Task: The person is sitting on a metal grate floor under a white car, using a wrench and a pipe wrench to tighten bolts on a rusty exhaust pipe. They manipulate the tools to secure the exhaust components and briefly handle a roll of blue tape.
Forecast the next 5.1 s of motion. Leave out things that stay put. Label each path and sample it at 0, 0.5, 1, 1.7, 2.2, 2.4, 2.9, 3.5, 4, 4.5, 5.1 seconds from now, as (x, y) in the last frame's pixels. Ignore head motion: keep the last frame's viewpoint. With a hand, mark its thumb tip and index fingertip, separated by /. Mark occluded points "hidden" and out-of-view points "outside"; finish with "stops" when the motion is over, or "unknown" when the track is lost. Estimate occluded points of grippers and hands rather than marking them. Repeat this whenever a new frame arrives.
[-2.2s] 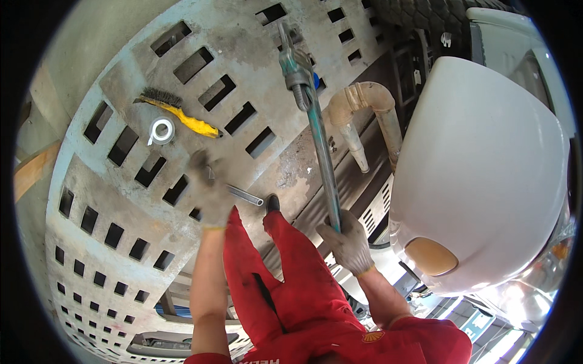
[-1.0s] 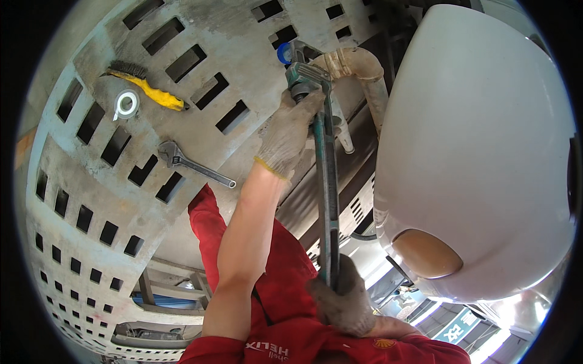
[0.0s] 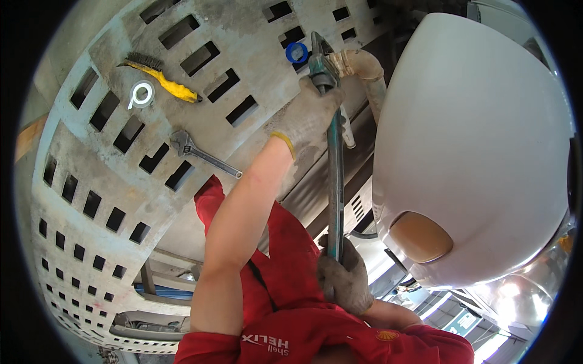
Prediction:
large teal pipe wrench: (334, 150) (337, 146) (323, 155) (319, 153) (318, 150) (317, 150) (323, 153) (324, 153) (331, 149) (329, 155) (323, 150)
left hand: (343, 92)/(322, 94) (327, 85)/(318, 84) (323, 76)/(311, 89) (324, 85)/(304, 85) (319, 83)/(304, 71) (320, 74)/(309, 69) (321, 86)/(305, 68) (331, 84)/(315, 70) (336, 95)/(313, 69) (321, 54)/(296, 54) (324, 75)/(305, 65)
right hand: (320, 257)/(323, 241) (333, 240)/(335, 241) (308, 233)/(304, 232) (300, 234)/(296, 235) (295, 231)/(292, 237) (288, 229)/(286, 237) (304, 233)/(303, 238) (312, 235)/(308, 241) (321, 234)/(319, 234) (317, 237)/(318, 241) (299, 235)/(300, 239)

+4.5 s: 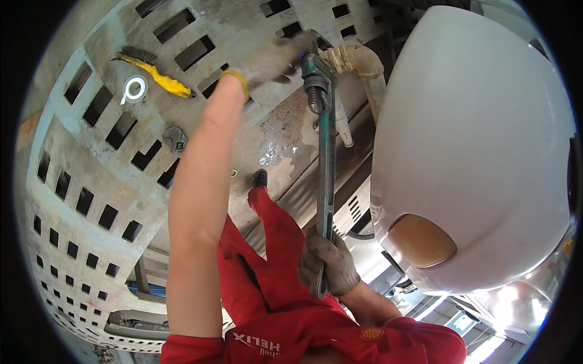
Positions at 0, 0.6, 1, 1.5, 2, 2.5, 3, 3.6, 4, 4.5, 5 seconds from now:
large teal pipe wrench: (326, 153) (319, 147) (314, 146) (320, 147) (326, 151) (337, 150) (319, 153) (318, 151) (318, 147) (314, 134) (327, 149)
left hand: (319, 47)/(292, 48) (322, 69)/(302, 60) (312, 65)/(299, 59) (331, 30)/(334, 32) (330, 46)/(326, 31) (330, 45)/(326, 30) (320, 34)/(324, 32) (315, 69)/(310, 82) (318, 73)/(307, 69) (308, 21)/(317, 30) (323, 40)/(328, 48)
right hand: (312, 240)/(313, 244) (293, 238)/(294, 242) (285, 235)/(286, 240) (287, 236)/(287, 248) (310, 249)/(308, 249) (330, 249)/(327, 250) (295, 241)/(293, 241) (290, 241)/(290, 241) (289, 242)/(290, 244) (285, 245)/(282, 241) (311, 242)/(303, 246)

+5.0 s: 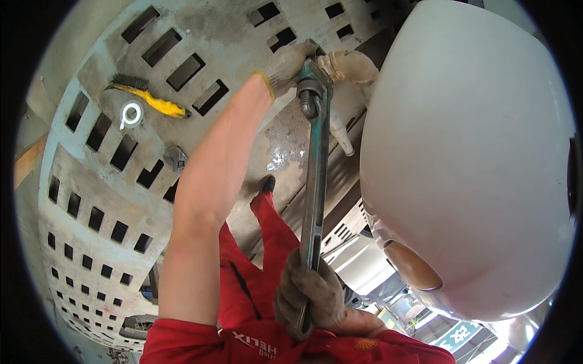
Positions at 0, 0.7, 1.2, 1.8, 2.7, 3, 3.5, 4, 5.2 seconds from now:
large teal pipe wrench: (317, 168) (309, 168) (314, 169) (317, 184) (318, 216) (321, 226) (310, 205) (303, 195) (317, 222)
long white rusty metal tube: hidden hidden hidden hidden hidden hidden (329, 273) (306, 261) (303, 278)
left hand: (313, 47)/(320, 55) (296, 103)/(303, 96) (333, 186)/(321, 197) (337, 187)/(335, 202) (327, 180)/(323, 188) (322, 218)/(317, 218) (287, 236)/(279, 232) (279, 255)/(262, 250) (297, 225)/(300, 238)
right hand: (297, 266)/(291, 267) (286, 266)/(292, 273) (292, 271)/(302, 284) (305, 267)/(312, 281) (298, 252)/(313, 267) (311, 264)/(289, 275) (309, 249)/(309, 248) (269, 266)/(271, 271) (279, 332)/(285, 324)

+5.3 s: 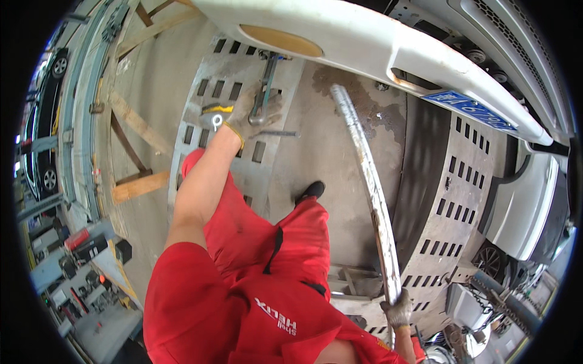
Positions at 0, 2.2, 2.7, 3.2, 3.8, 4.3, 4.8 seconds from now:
large teal pipe wrench: (268, 80) (277, 72) (276, 75) (272, 70) (271, 58) (279, 55) (276, 46)
long white rusty metal tube: (376, 196) hidden hidden hidden (351, 242) (362, 215) (343, 204)
left hand: (262, 83)/(277, 91) (286, 76)/(304, 84) (284, 75)/(303, 83) (278, 74)/(300, 85) (268, 64)/(289, 68) (269, 47)/(282, 43) (284, 47)/(292, 51)

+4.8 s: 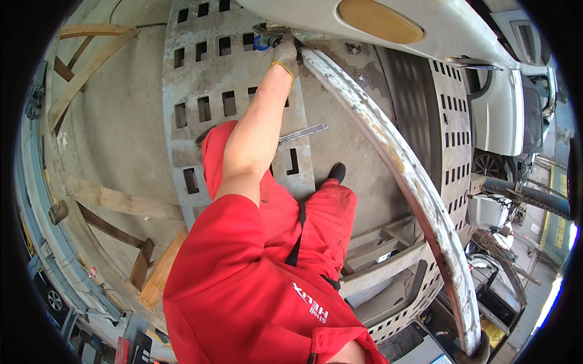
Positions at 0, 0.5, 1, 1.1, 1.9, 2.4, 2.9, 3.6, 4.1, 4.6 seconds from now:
large teal pipe wrench: (275, 33) (279, 36) (277, 38) (277, 39) (341, 60) hidden hidden hidden hidden hidden
long white rusty metal tube: (414, 177) (412, 165) (397, 187) (401, 191) (432, 176) (426, 168) (424, 175) (429, 153) (433, 139) (424, 121)
left hand: (288, 32)/(297, 35) (295, 35)/(303, 37) (293, 36)/(297, 35) (293, 35)/(295, 33) (358, 76)/(372, 82) (362, 79)/(371, 85) (355, 79)/(368, 86) (365, 77)/(377, 82) (374, 73)/(374, 74) (376, 69)/(381, 73)
right hand: (459, 353)/(482, 331) (469, 310)/(487, 292) (470, 298)/(489, 283) (469, 301)/(488, 284) (482, 279)/(486, 271) (477, 276)/(485, 260) (473, 278)/(482, 264) (482, 253)/(491, 235) (489, 232)/(495, 211) (492, 224)/(499, 208)

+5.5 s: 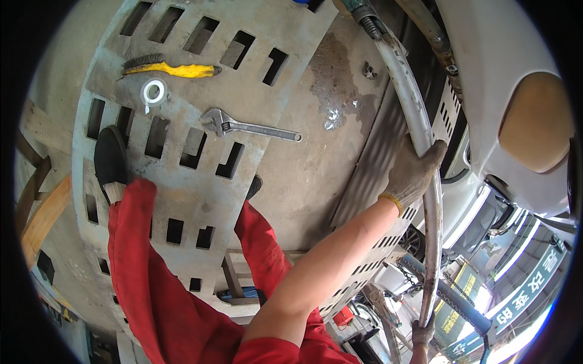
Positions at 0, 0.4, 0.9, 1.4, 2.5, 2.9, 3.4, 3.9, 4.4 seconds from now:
large teal pipe wrench: (366, 18) (373, 20) (365, 20) outside (224, 4) outside (235, 23) stops
long white rusty metal tube: (430, 173) (432, 172) (427, 167) (410, 183) (270, 183) (253, 154) (272, 154) (290, 228) (337, 265)
left hand: (443, 144)/(429, 143) (445, 145)/(428, 143) (437, 123)/(409, 113) outside/(354, 3) outside/(229, 0) outside (272, 35)/(258, 42) (294, 160)/(285, 163) (364, 261)/(357, 246)
right hand: (417, 323)/(433, 310) (416, 324)/(434, 312) (415, 325)/(430, 314) (402, 342)/(415, 335) (322, 360)/(338, 350) (304, 333)/(323, 317) (302, 319)/(319, 306) (312, 335)/(325, 323) (289, 328)/(298, 319)

